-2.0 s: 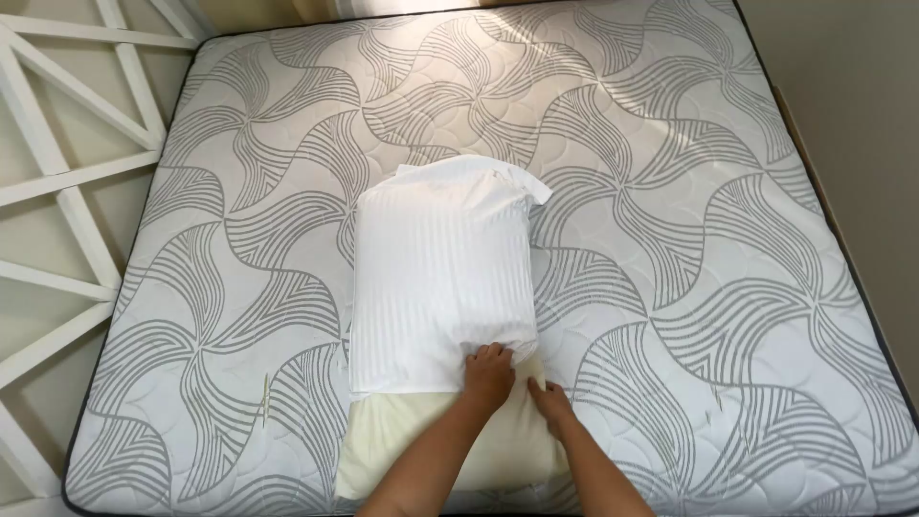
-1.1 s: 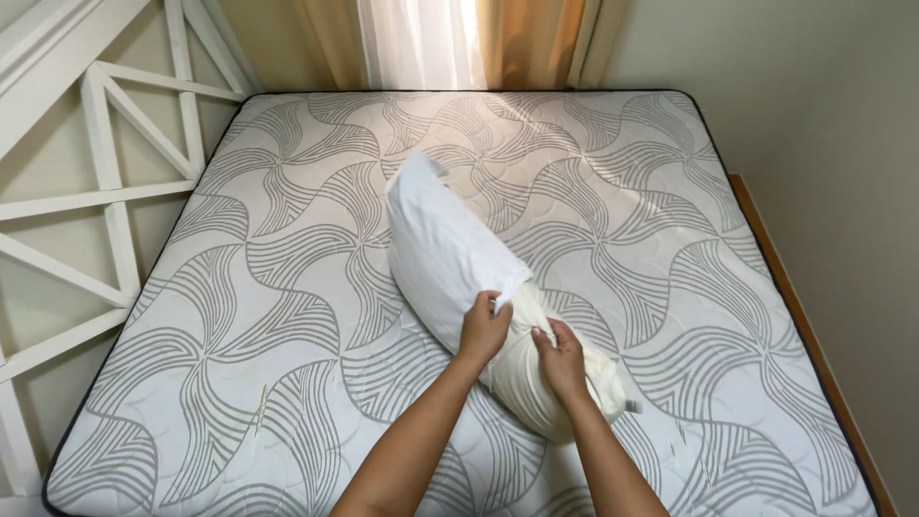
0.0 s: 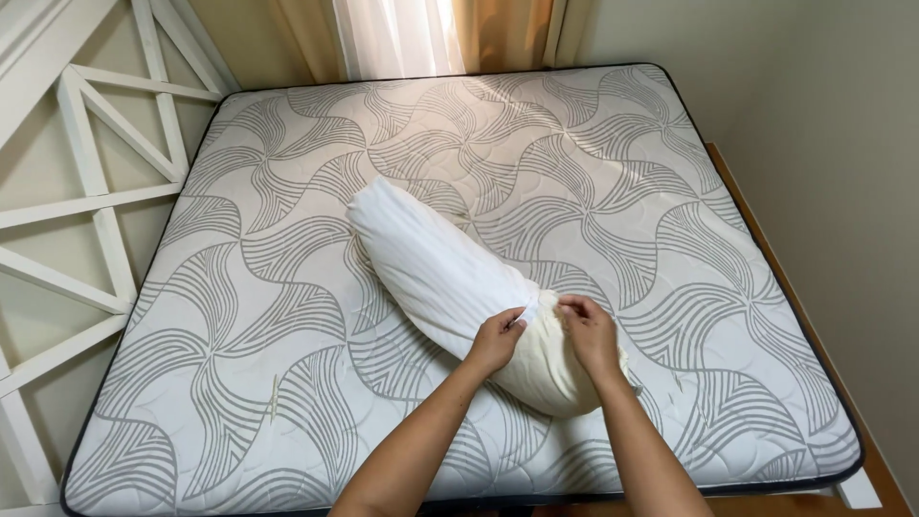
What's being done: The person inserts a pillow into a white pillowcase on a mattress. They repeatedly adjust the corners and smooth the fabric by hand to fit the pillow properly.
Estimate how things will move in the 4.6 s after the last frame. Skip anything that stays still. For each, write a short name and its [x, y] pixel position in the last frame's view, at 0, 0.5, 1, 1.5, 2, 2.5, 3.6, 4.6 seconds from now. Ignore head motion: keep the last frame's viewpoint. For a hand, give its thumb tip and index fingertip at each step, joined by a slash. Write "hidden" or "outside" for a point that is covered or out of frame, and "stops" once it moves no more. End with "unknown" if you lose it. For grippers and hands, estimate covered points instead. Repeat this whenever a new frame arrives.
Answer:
white striped pillowcase: [435, 269] [453, 265] [460, 275] [462, 267] [473, 252] [496, 254] [519, 218] [542, 223]
cream pillow: [553, 362] [569, 359] [575, 367] [563, 372] [575, 355] [590, 344] [604, 296] [633, 303]
left hand: [526, 322]/[529, 312] [547, 316]/[552, 304] [565, 347]/[567, 330] [515, 344]/[514, 342] [531, 323]/[528, 327] [570, 333]/[568, 335] [541, 282]/[537, 283] [642, 270]/[622, 248]
right hand: [564, 308]/[562, 300] [567, 351]/[575, 335] [576, 335]/[569, 315] [585, 331]/[588, 314] [576, 340]/[602, 293] [603, 313]/[616, 286] [599, 304]/[589, 312] [641, 273]/[630, 293]

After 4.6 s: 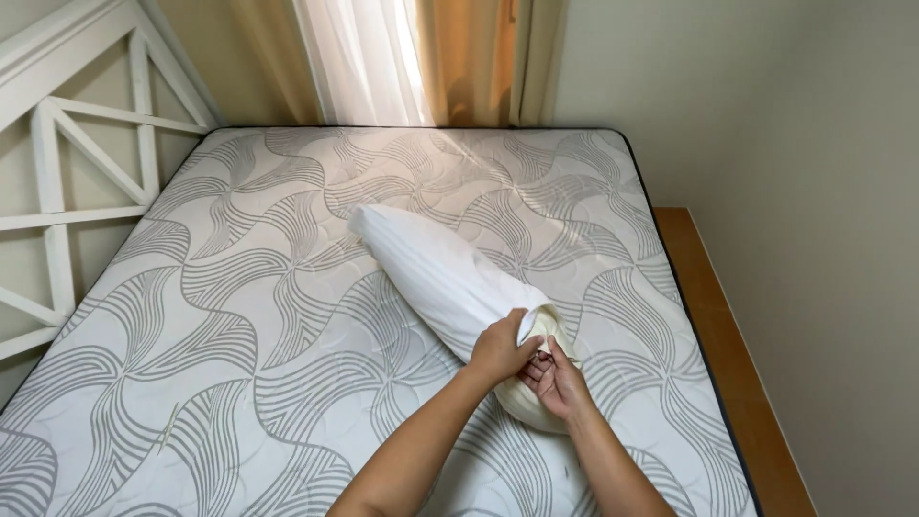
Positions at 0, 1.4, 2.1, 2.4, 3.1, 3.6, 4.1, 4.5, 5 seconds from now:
white striped pillowcase: [448, 280] [428, 344] [415, 356] [419, 354] [424, 347] [343, 331] [315, 390] [329, 409] [356, 396]
cream pillow: [543, 366] [524, 444] [506, 458] [513, 457] [517, 370] [452, 351] [448, 411] [477, 439] [505, 427]
left hand: [538, 337]/[523, 313] [445, 475]/[444, 473] [462, 476]/[461, 464] [483, 441]/[480, 431] [512, 403]/[505, 400] [430, 334]/[407, 324] [408, 399]/[398, 394] [468, 421]/[475, 417] [511, 400]/[514, 385]
right hand: [553, 336]/[541, 355] [487, 442]/[470, 456] [537, 437]/[528, 441] [563, 435]/[575, 430] [524, 380]/[523, 366] [469, 389]/[465, 384] [470, 438]/[462, 425] [476, 442]/[463, 421] [500, 441]/[509, 407]

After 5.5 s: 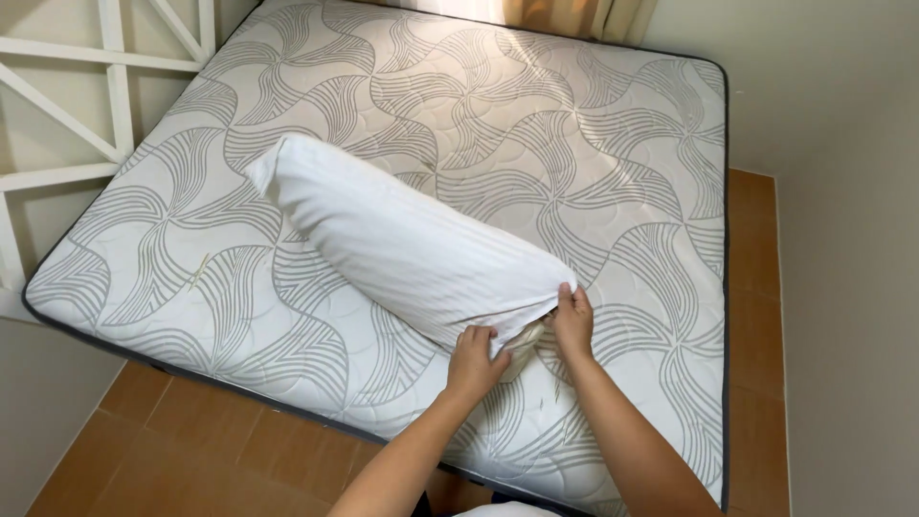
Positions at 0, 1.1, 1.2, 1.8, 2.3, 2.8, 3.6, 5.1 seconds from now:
white striped pillowcase: [409, 244] [479, 233] [477, 229] [487, 219] [479, 211] [479, 210] [428, 248] [459, 248]
cream pillow: [524, 345] [534, 353] [527, 361] [593, 299] [593, 283] [607, 268] [528, 385] [565, 339]
left hand: [509, 350]/[495, 335] [504, 364]/[501, 350] [488, 369]/[483, 351] [527, 325]/[531, 321] [541, 280]/[550, 280] [458, 245]/[455, 264] [489, 208]/[483, 228] [523, 331]/[530, 336]
right hand: [564, 284]/[553, 280] [523, 379]/[523, 379] [511, 376]/[514, 378] [541, 318]/[537, 308] [539, 307]/[545, 292] [567, 284]/[561, 276] [610, 298]/[598, 304] [520, 339]/[511, 332]

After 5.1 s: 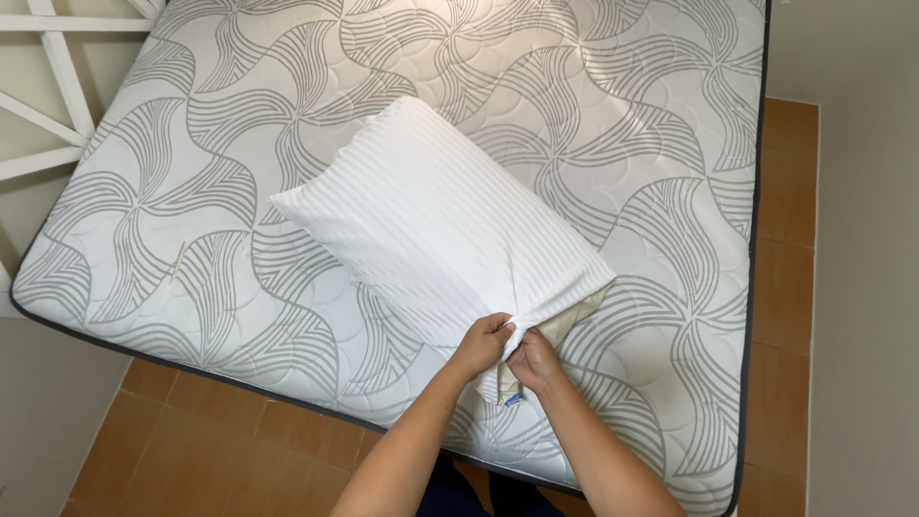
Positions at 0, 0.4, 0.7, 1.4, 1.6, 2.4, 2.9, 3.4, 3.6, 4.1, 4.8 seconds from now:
white striped pillowcase: [442, 233] [439, 232] [448, 236] [452, 247] [456, 249] [454, 242] [447, 249] [435, 263] [445, 259] [448, 264] [443, 249]
cream pillow: [560, 327] [571, 317] [588, 305] [590, 317] [598, 309] [599, 305] [594, 315] [576, 321] [581, 313] hidden hidden
left hand: [513, 324]/[522, 328] [498, 326]/[499, 324] [494, 337]/[494, 323] [514, 403]/[501, 396] [479, 382]/[477, 381] [497, 364]/[483, 348] [487, 364]/[486, 362] [478, 378]/[487, 363] [477, 373]/[482, 357] [415, 328]/[418, 324] [351, 252]/[347, 249]
right hand: [513, 327]/[504, 319] [545, 357]/[545, 352] [555, 370]/[553, 368] [540, 355]/[529, 354] [550, 367]/[540, 369] [545, 355]/[565, 346] [515, 358]/[510, 340] [497, 332]/[503, 310] [491, 320]/[499, 300] [471, 287]/[482, 297] [412, 238]/[436, 235]

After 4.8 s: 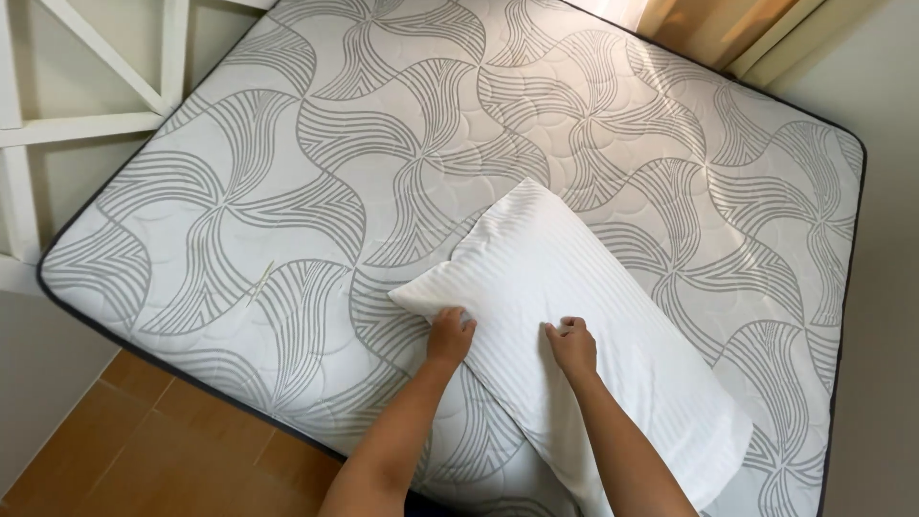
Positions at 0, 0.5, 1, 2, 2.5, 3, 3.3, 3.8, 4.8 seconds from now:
white striped pillowcase: [574, 345] [567, 336] [578, 327] [580, 336] [582, 339] [595, 369] [588, 399] [585, 419] [580, 429]
left hand: [473, 320]/[464, 313] [466, 329]/[466, 334] [480, 320]/[479, 322] [546, 262]/[542, 263] [580, 255]/[578, 248] [561, 251]/[562, 244] [541, 271]/[542, 268] [542, 297]/[539, 295] [566, 327]/[565, 324]
right hand: [545, 326]/[564, 325] [540, 318]/[546, 327] [539, 296]/[553, 312] [614, 292]/[617, 297] [615, 310]/[612, 313] [586, 340]/[585, 344] [564, 364]/[566, 370] [586, 346]/[587, 348] [608, 354]/[601, 358]

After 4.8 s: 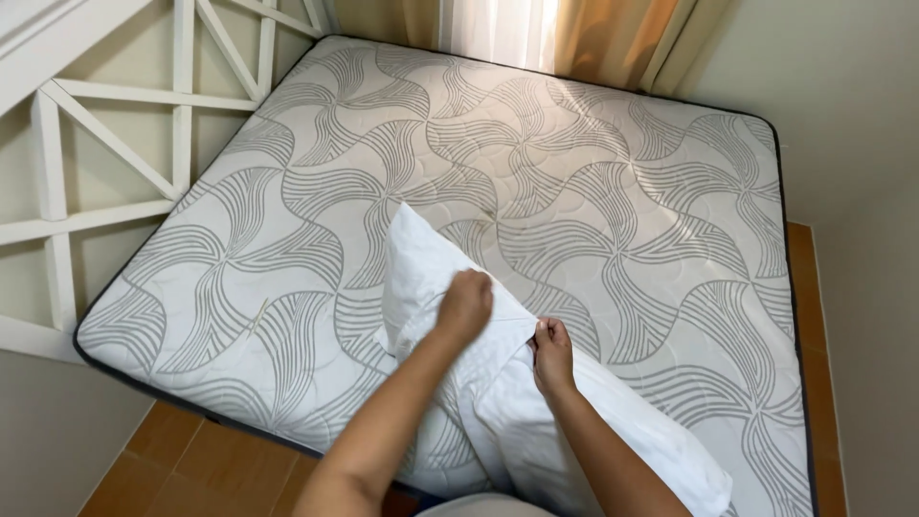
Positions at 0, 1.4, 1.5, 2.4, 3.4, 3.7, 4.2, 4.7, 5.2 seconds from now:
white striped pillowcase: [524, 381] [527, 369] [526, 370] [535, 371] [537, 349] [537, 351] [543, 351] [542, 345] [541, 342]
left hand: [489, 286]/[489, 285] [512, 286]/[510, 278] [507, 286]/[505, 276] [511, 293]/[506, 277] [546, 357]/[546, 350] [545, 368]/[555, 347] [580, 385]/[582, 385] [510, 373]/[510, 355] [501, 376]/[500, 369]
right hand: [543, 313]/[537, 317] [576, 320]/[567, 321] [576, 313]/[569, 316] [602, 368]/[607, 376] [646, 372]/[650, 381] [651, 371]/[654, 381] [651, 362]/[656, 369] [547, 402]/[556, 387] [541, 400]/[551, 398]

